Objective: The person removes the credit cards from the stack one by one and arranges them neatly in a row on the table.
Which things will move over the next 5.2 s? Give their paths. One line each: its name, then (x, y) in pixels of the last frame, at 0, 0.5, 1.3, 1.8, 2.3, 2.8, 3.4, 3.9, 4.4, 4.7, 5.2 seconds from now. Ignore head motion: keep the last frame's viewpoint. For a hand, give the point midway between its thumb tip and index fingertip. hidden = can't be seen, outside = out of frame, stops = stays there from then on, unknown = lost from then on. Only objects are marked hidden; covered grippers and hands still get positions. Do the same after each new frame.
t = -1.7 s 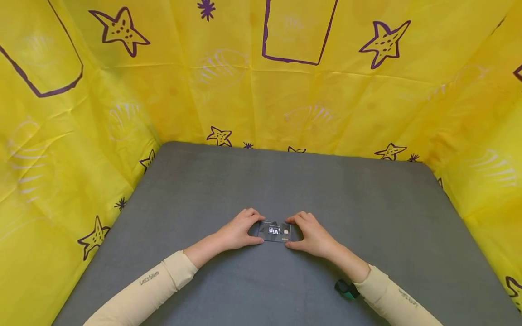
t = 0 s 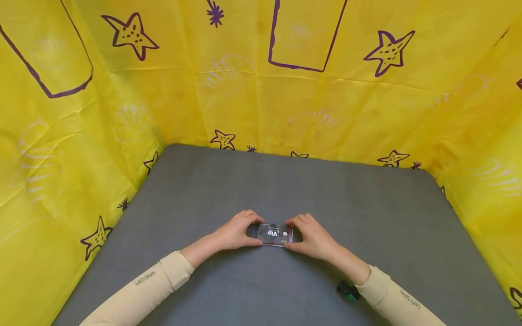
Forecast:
black VIP card: (273, 233) (261, 225) (235, 208) (224, 197) (215, 187) (210, 181) (206, 177) (206, 177) (206, 178) stops
left hand: (260, 235) (248, 228) (223, 210) (212, 198) (203, 189) (197, 182) (194, 179) (193, 178) (195, 178) (201, 176) (220, 179)
right hand: (283, 238) (270, 230) (244, 212) (231, 200) (222, 190) (215, 183) (212, 181) (212, 181) (214, 181) (219, 180) (235, 183)

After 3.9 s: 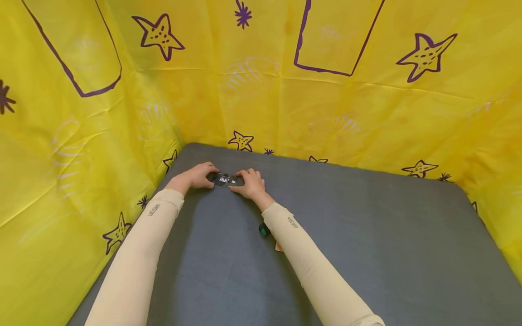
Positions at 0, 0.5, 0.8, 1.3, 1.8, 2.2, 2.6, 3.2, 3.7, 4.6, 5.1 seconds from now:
white card with red circles: (279, 247) (279, 247) (279, 247) (279, 247) (279, 247) (279, 247) (279, 247) (279, 247) (305, 248) stops
left hand: (211, 179) (213, 179) (219, 177) (238, 181) (258, 193) (270, 206) (278, 216) (282, 230) (282, 237) (282, 242) (282, 243)
right hand: (230, 182) (232, 182) (237, 182) (253, 186) (267, 196) (278, 207) (288, 217) (296, 229) (303, 237) (303, 247) (303, 248)

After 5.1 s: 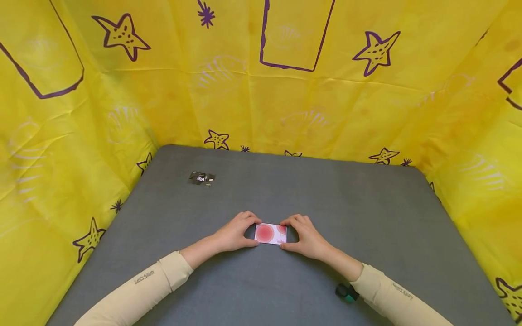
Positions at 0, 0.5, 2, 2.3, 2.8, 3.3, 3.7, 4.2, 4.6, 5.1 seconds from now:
white card with red circles: (271, 234) (271, 234) (265, 230) (263, 226) (256, 217) (252, 209) (247, 203) (242, 195) (239, 190) (234, 185)
left hand: (257, 235) (257, 235) (252, 233) (249, 228) (243, 220) (237, 212) (234, 204) (229, 196) (226, 191) (221, 186)
right hand: (278, 238) (277, 238) (273, 235) (269, 229) (262, 221) (257, 212) (253, 205) (248, 197) (244, 193) (239, 187)

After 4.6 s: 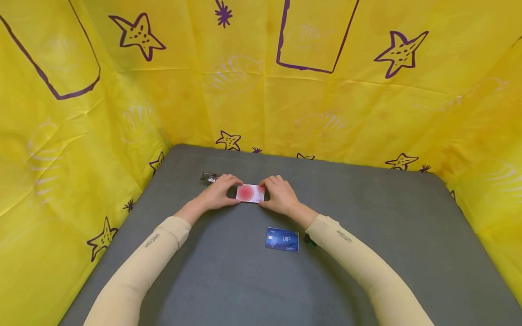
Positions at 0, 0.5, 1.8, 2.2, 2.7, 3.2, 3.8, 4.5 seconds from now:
white card with red circles: (250, 193) (245, 187) (238, 184) stops
left hand: (238, 194) (233, 188) (226, 183) (227, 184) (227, 184) (227, 184) (234, 184) (250, 196)
right hand: (256, 196) (251, 190) (243, 187) (243, 187) (243, 186) (244, 187) (257, 189) (268, 199)

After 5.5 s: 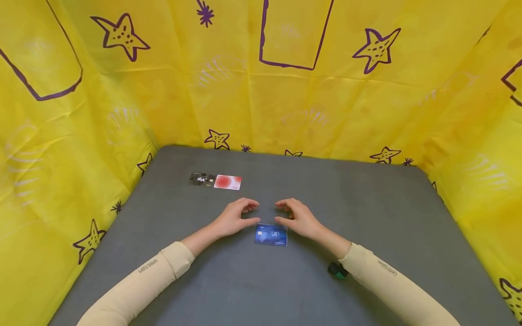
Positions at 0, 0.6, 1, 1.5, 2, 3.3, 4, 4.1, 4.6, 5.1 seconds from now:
blue VIP card: (271, 235) (271, 235) (272, 234) (272, 233) (272, 233) (275, 231) (274, 226) (274, 224) (271, 215) (268, 208)
left hand: (255, 214) (259, 226) (260, 232) (259, 234) (259, 235) (262, 232) (262, 228) (261, 226) (258, 217) (255, 209)
right hand: (272, 214) (276, 225) (277, 232) (277, 237) (277, 237) (280, 235) (280, 230) (280, 229) (277, 220) (274, 211)

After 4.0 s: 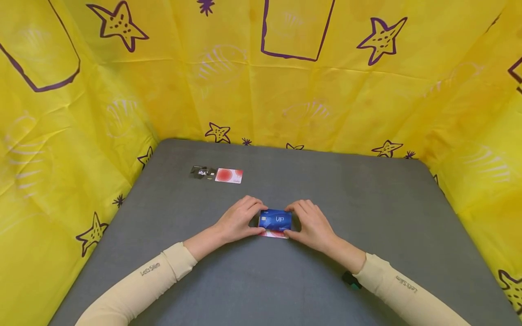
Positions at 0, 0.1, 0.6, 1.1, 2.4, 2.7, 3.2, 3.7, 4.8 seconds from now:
blue VIP card: (276, 220) (275, 218) (272, 209) (269, 202) (259, 183) (257, 180) (256, 183) (255, 182) (256, 178)
left hand: (264, 222) (263, 220) (260, 212) (257, 203) (249, 183) (247, 181) stops
right hand: (282, 224) (282, 223) (279, 214) (275, 205) (265, 185) (262, 182) (261, 182) (260, 185) (260, 180)

